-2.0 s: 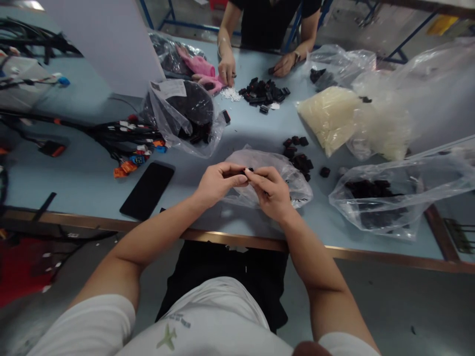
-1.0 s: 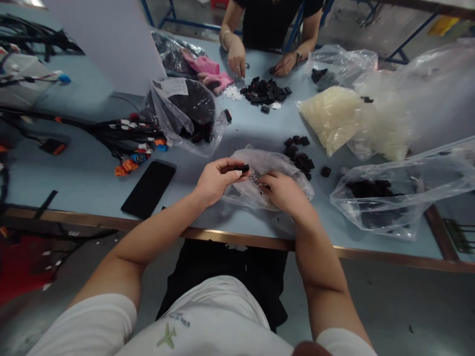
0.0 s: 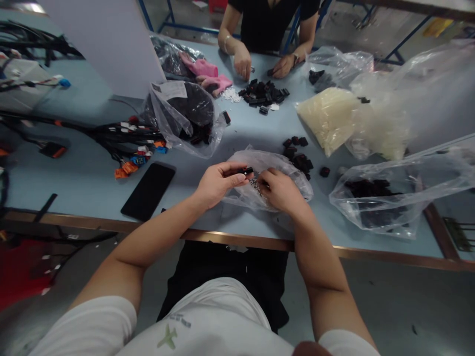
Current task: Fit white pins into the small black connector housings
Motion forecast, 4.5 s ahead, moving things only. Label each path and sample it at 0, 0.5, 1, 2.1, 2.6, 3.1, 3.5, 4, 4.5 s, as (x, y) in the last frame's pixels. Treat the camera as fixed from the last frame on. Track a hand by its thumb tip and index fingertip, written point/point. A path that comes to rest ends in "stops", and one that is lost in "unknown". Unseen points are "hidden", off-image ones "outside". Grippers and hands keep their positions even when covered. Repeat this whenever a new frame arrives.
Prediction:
thin black insertion tool: hidden (278, 180) (282, 181) hidden hidden (281, 185) (280, 184) (278, 187) (276, 190)
right hand: (261, 184)/(257, 185) (265, 180)/(264, 182) (266, 174)/(261, 172) (255, 181)/(243, 178) (273, 178)/(260, 170) (265, 178)/(265, 178) (264, 180)/(262, 182) (263, 182)/(261, 187) (262, 186)/(259, 189)

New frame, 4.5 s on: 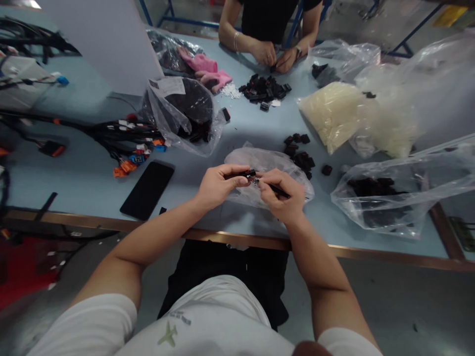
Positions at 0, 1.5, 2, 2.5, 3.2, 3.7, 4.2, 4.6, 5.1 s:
thin black insertion tool: (276, 189) (276, 190) (276, 190) (276, 190) (309, 158) (304, 184) hidden hidden hidden
left hand: (252, 180)/(250, 168) (252, 179)/(250, 169) (253, 181)/(250, 170) (253, 181)/(251, 170) (214, 144)/(213, 140) (202, 146)/(209, 138) (206, 146)/(208, 139) (205, 148)/(209, 143) (210, 146)/(212, 134)
right hand: (262, 185)/(259, 188) (263, 185)/(259, 189) (264, 186)/(260, 190) (263, 185)/(259, 190) (302, 155)/(301, 154) (291, 171)/(279, 177) (261, 189)/(259, 188) stops

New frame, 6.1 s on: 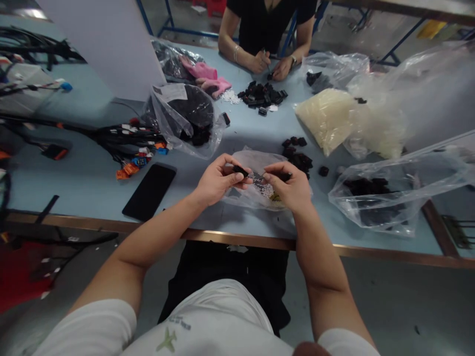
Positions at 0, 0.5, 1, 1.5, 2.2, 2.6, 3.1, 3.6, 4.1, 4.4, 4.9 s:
small black connector housing: (240, 171) (246, 179) (247, 180) (248, 180) (244, 171) (244, 172) (245, 173) (245, 173) (246, 174) (242, 173) (240, 172)
thin black insertion tool: (282, 176) (273, 186) (274, 186) (274, 191) (279, 180) hidden hidden hidden (279, 176) (281, 166) (280, 164)
left hand: (246, 176)/(236, 167) (256, 185)/(244, 177) (256, 187)/(245, 179) (254, 185)/(246, 180) (245, 171)/(237, 167) (249, 176)/(242, 167) (249, 176)/(241, 170) (249, 178)/(241, 170) (248, 178)/(241, 170) (247, 175)/(240, 169) (243, 174)/(238, 168)
right hand: (264, 175)/(263, 172) (256, 180)/(253, 182) (256, 181)/(253, 182) (257, 180)/(251, 182) (265, 176)/(259, 175) (262, 190)/(260, 195) (263, 189)/(261, 194) (263, 189)/(262, 193) (263, 177)/(262, 173) (265, 162)/(271, 165) (262, 164)/(264, 163)

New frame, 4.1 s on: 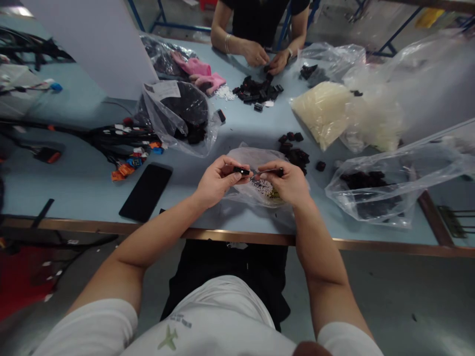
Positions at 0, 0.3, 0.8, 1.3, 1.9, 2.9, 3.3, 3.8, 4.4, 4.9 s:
thin black insertion tool: (276, 172) (278, 163) (276, 160) (277, 166) (266, 173) (277, 173) (268, 171) (273, 173) stops
right hand: (260, 174)/(259, 170) (261, 159)/(267, 162) (258, 160)/(260, 160) (256, 161)/(258, 161) (243, 173)/(244, 172) (284, 153)/(269, 160) (276, 159)/(258, 169) (254, 170)/(256, 173) (254, 171)/(255, 174) (253, 172)/(254, 177)

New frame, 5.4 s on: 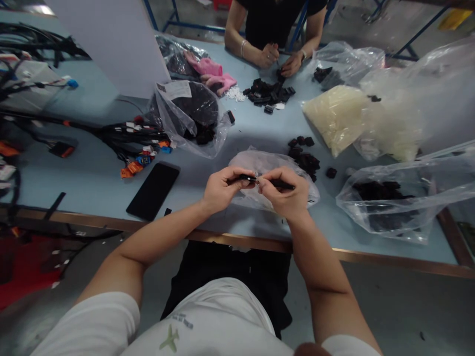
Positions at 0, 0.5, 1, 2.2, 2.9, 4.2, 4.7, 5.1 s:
small black connector housing: (249, 179) (248, 177) (249, 178) (248, 176) (295, 153) (282, 148) stops
small black connector housing: hidden hidden hidden hidden hidden (227, 146) (247, 166) (252, 172)
thin black insertion tool: (279, 184) (280, 184) (280, 184) (278, 184) (310, 157) hidden hidden hidden
left hand: (254, 182)/(252, 175) (253, 179)/(251, 172) (254, 181)/(252, 174) (253, 179)/(252, 173) (218, 145)/(218, 144) (223, 144)/(224, 143) (247, 170)/(247, 162) (250, 174)/(251, 167)
right hand: (260, 180)/(260, 184) (261, 179)/(261, 182) (261, 180)/(260, 183) (262, 180)/(259, 183) (304, 157)/(305, 155) (264, 187)/(258, 186) (264, 184)/(260, 185) (265, 180)/(256, 178)

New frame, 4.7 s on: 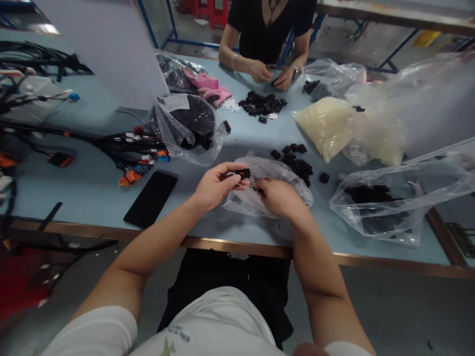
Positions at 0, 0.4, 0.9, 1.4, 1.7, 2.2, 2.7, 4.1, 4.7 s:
small black connector housing: (243, 173) (248, 178) (249, 177) (245, 182) (246, 183) (251, 184) (245, 174) (247, 178) (246, 180)
thin black insertion tool: hidden hidden (283, 179) (270, 184) (271, 186) (265, 181) hidden (273, 181) (279, 182)
left hand: (243, 176)/(244, 168) (247, 180)/(248, 173) (248, 182)/(247, 172) (250, 186)/(250, 175) (250, 187)/(251, 175) (248, 188)/(254, 182) (244, 178)/(244, 170) (245, 181)/(246, 172) (246, 183)/(249, 175)
right hand: (261, 190)/(257, 191) (262, 185)/(253, 184) (265, 172)/(263, 172) (252, 182)/(250, 182) (252, 183)/(251, 183) (247, 187)/(253, 181) (259, 191)/(254, 188) (260, 180)/(255, 180) (256, 182)/(245, 181)

